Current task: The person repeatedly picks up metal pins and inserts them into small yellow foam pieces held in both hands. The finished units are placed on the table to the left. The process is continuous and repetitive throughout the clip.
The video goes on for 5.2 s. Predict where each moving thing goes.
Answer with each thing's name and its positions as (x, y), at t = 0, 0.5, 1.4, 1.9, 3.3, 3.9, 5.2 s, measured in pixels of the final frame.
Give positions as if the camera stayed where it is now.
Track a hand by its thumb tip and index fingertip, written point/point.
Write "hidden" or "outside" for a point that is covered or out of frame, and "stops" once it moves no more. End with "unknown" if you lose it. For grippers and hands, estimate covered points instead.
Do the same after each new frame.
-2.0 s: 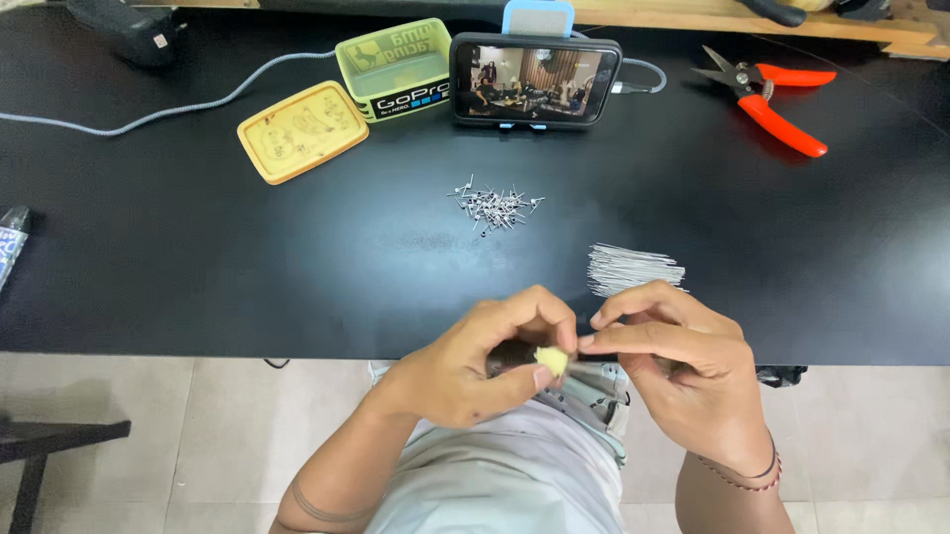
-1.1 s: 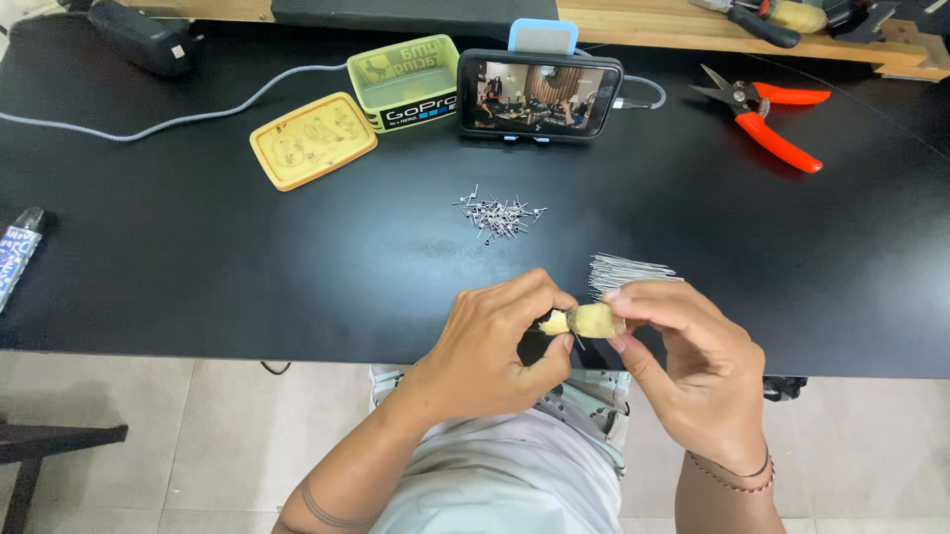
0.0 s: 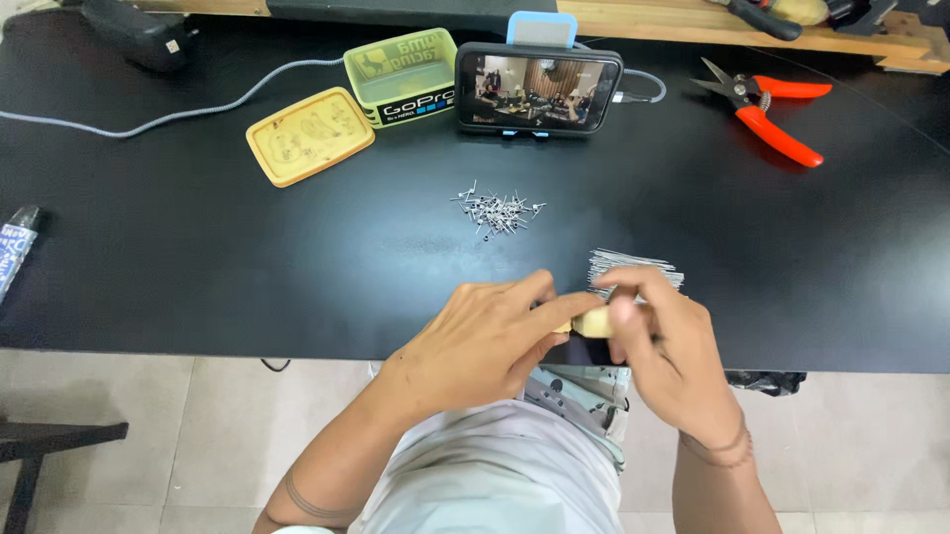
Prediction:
black tool with yellow tip and metal rod: (561, 326) (555, 318) (542, 331) (533, 339) (547, 319) (563, 337) (551, 312)
yellow and brown winding tool: (597, 322) (595, 312) (645, 335) (677, 350) (618, 314) (600, 335) (590, 309)
thin metal pin: hidden hidden hidden (611, 311) (571, 326) (581, 300) (567, 310)
left hand: (556, 333)/(596, 304) (551, 325)/(572, 305) (431, 265)/(462, 218) (537, 362)/(546, 329) (554, 337)/(566, 320) (566, 357)/(564, 323) (550, 315)/(547, 305)
right hand: (621, 300)/(596, 290) (598, 322)/(615, 303) (632, 315)/(630, 303) (627, 324)/(617, 323) (626, 336)/(628, 302) (621, 317)/(645, 355) (605, 302)/(601, 311)

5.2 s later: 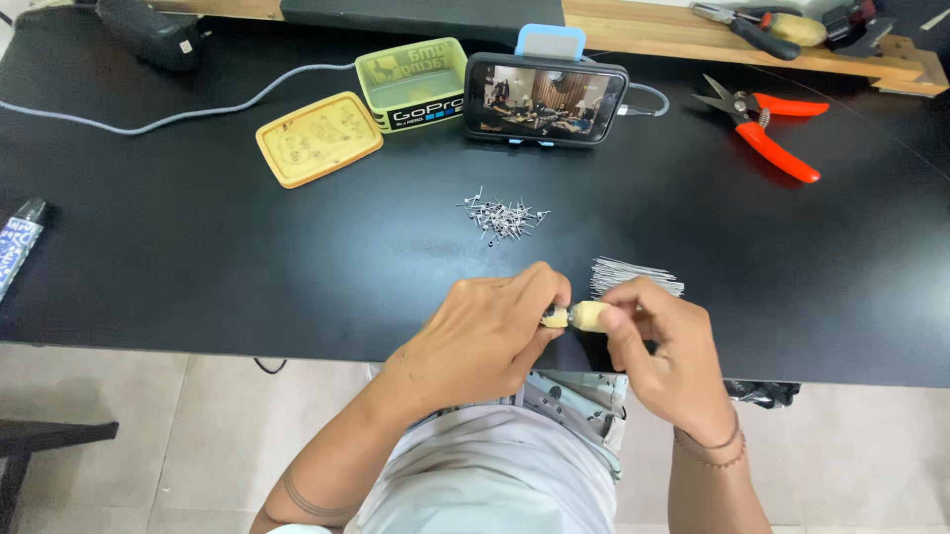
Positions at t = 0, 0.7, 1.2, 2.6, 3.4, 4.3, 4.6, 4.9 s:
black tool with yellow tip and metal rod: (554, 317) (540, 321) (529, 324) (546, 329) (573, 343) (564, 327) (555, 319) (556, 318)
yellow and brown winding tool: (592, 316) (646, 339) (688, 357) (625, 325) (609, 342) (600, 326) (592, 315) (592, 318)
thin metal pin: hidden hidden (621, 317) (575, 341) (582, 308) (572, 318) stops
left hand: (552, 321)/(550, 311) (497, 273)/(452, 219) (538, 348)/(537, 311) (551, 345)/(562, 327) (573, 352)/(607, 322) (557, 338)/(592, 314) (554, 324)/(560, 303) (559, 335)/(555, 314)
right hand: (607, 309)/(603, 318) (642, 325)/(640, 309) (645, 337)/(638, 324) (623, 348)/(647, 312) (634, 308)/(648, 367) (626, 295)/(632, 359) (602, 321)/(604, 312) (602, 308)/(595, 318)

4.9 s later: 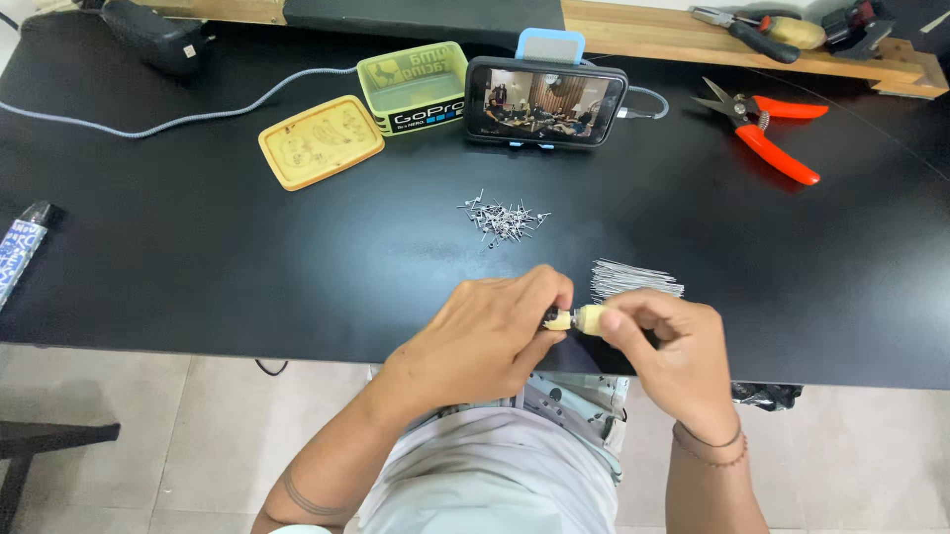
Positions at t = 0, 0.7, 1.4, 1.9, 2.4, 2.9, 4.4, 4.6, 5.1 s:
black tool with yellow tip and metal rod: (557, 319) (486, 243) (540, 347) (565, 381) (549, 327) (557, 327) (559, 327) (567, 333) (563, 325)
yellow and brown winding tool: (592, 319) (638, 340) (694, 366) (672, 386) (635, 355) (619, 324) (595, 327) stops
thin metal pin: (573, 317) (504, 184) stops
thin metal pin: hidden hidden (617, 328) (584, 379) (581, 340) (582, 335) (577, 323) stops
left hand: (560, 335)/(555, 315) (488, 257)/(483, 237) (543, 361)/(553, 336) (567, 389)/(573, 374) (549, 344)/(567, 325) (564, 347)/(575, 322) (563, 335)/(562, 314) (562, 337)/(610, 300) (566, 322)/(559, 324)
right hand: (602, 309)/(595, 319) (650, 320)/(650, 322) (638, 337)/(631, 326) (620, 361)/(600, 376) (604, 366)/(582, 337) (626, 353)/(623, 309) (610, 315)/(608, 338) (629, 298)/(595, 318) (620, 293)/(610, 356)

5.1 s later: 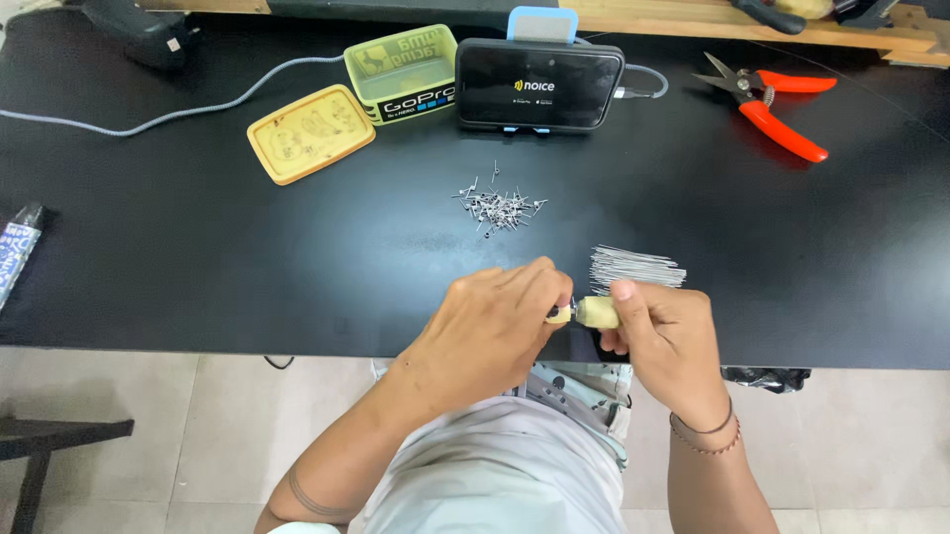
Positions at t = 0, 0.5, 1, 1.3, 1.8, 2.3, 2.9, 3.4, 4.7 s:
black tool with yellow tip and metal rod: (558, 314) (463, 238) (473, 255) (503, 308) (546, 378) (539, 338) (537, 319) (548, 325) (554, 320)
yellow and brown winding tool: (598, 311) (637, 324) (679, 337) (706, 345) (669, 373) (654, 375) (617, 316) (594, 323) (592, 314)
thin metal pin: hidden hidden (619, 305) (622, 306) (566, 375) (557, 351) (564, 326) (567, 360) hidden
left hand: (561, 311)/(554, 314) (498, 276)/(446, 231) (507, 283)/(474, 251) (520, 336)/(509, 298) (548, 384)/(556, 371) (541, 352)/(561, 334) (543, 336)/(555, 316) (554, 343)/(563, 322) (548, 325)/(577, 308)
right hand: (617, 280)/(609, 345) (646, 310)/(635, 306) (648, 319)/(650, 318) (665, 315)/(661, 311) (613, 341)/(583, 360) (606, 354)/(574, 352) (616, 339)/(623, 305) (598, 335)/(607, 313) (594, 317)/(605, 299)

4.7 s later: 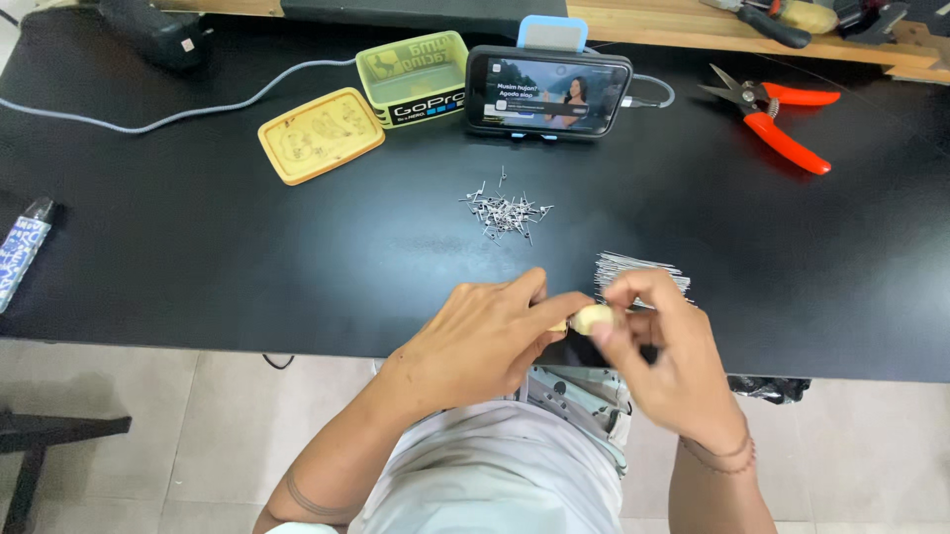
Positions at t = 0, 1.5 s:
black tool with yellow tip and metal rod: (558, 325) (525, 297)
yellow and brown winding tool: (595, 319) (705, 351)
left hand: (552, 330)/(581, 313) (536, 317)/(532, 290)
right hand: (597, 322)/(609, 305) (663, 323)/(656, 326)

